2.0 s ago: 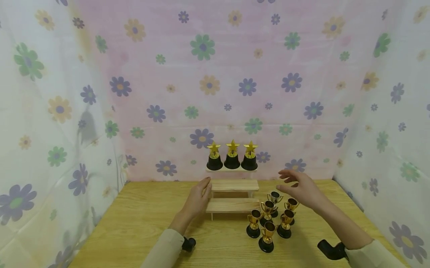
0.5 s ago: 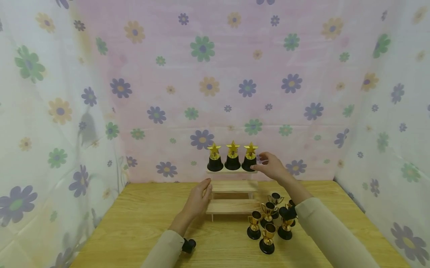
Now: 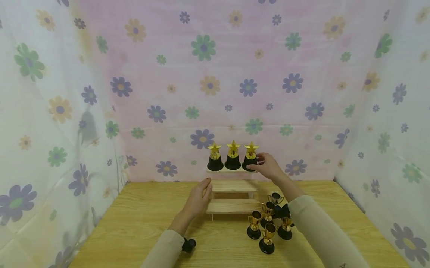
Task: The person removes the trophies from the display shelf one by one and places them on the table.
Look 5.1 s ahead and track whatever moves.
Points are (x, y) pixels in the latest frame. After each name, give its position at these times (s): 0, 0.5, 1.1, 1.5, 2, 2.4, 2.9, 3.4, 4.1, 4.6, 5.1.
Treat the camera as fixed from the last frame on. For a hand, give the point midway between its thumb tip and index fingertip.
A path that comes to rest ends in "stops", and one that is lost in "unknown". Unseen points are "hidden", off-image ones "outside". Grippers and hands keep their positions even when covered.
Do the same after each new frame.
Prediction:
gold star trophy with black base: (251, 159) (251, 159) (254, 159) (256, 160) (258, 162) (258, 164) (258, 169) (252, 178) (239, 191) (229, 198) (221, 204)
right hand: (247, 160) (247, 159) (251, 159) (253, 160) (254, 163) (254, 166) (254, 170) (247, 181) (233, 192) (223, 199) (216, 202)

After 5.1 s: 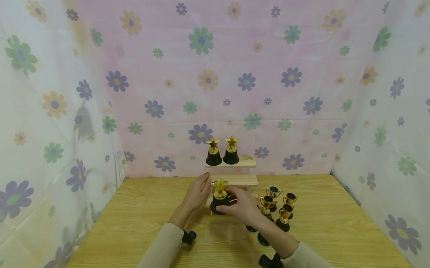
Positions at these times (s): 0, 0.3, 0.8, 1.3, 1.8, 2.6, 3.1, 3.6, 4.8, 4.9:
gold star trophy with black base: (220, 199) (217, 202) (215, 210) (211, 217) (208, 220) stops
right hand: (215, 197) (212, 203) (209, 212) (205, 217) (203, 222) (202, 225) (204, 225) (210, 220) (239, 173) (240, 170)

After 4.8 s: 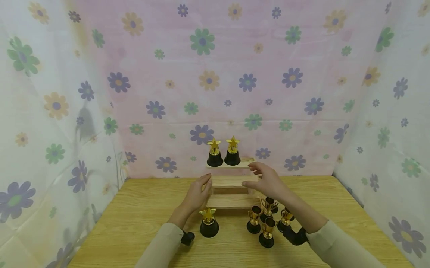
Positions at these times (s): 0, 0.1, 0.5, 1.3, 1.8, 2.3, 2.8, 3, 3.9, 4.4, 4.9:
gold star trophy with black base: (232, 153) (232, 153) (232, 153) (232, 153) (233, 153) (232, 153) (232, 153) (232, 153) (237, 154) (240, 159) (242, 167)
right hand: (240, 174) (241, 171) (241, 161) (235, 155) (230, 155) (229, 154) (228, 154) (228, 155) (234, 156) (237, 161) (236, 170)

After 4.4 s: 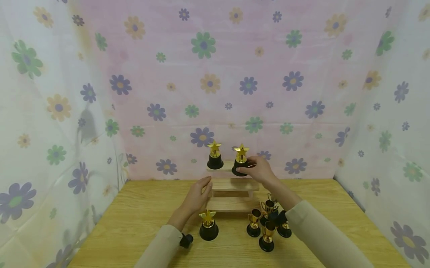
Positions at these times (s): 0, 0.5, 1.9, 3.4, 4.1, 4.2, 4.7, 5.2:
gold star trophy with black base: (241, 162) (242, 169) (224, 223) (203, 250) stops
right hand: (237, 163) (236, 172) (217, 223) (197, 252) (202, 252) (204, 249) (216, 229) (226, 195)

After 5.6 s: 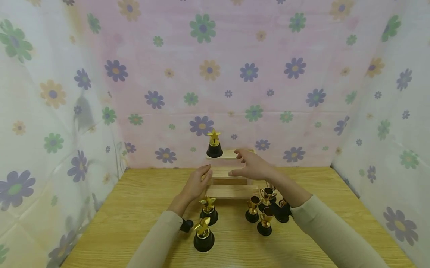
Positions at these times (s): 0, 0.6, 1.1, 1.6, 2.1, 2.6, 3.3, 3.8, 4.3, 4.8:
gold star trophy with black base: (214, 144) (214, 144) (214, 144) (215, 145) (214, 144) (215, 144) (218, 145) (226, 145) (231, 147) (235, 150)
right hand: (227, 162) (226, 151) (217, 149) (212, 147) (210, 146) (210, 147) (212, 147) (221, 147) (226, 150) (229, 153)

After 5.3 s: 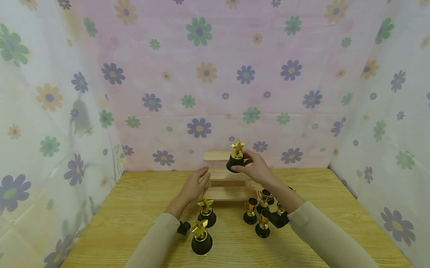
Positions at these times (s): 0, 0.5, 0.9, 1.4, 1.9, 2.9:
gold star trophy with black base: (236, 157) (237, 163) (237, 170) (235, 180) (231, 192) (224, 222)
right hand: (231, 158) (232, 165) (232, 171) (230, 180) (226, 193) (218, 224)

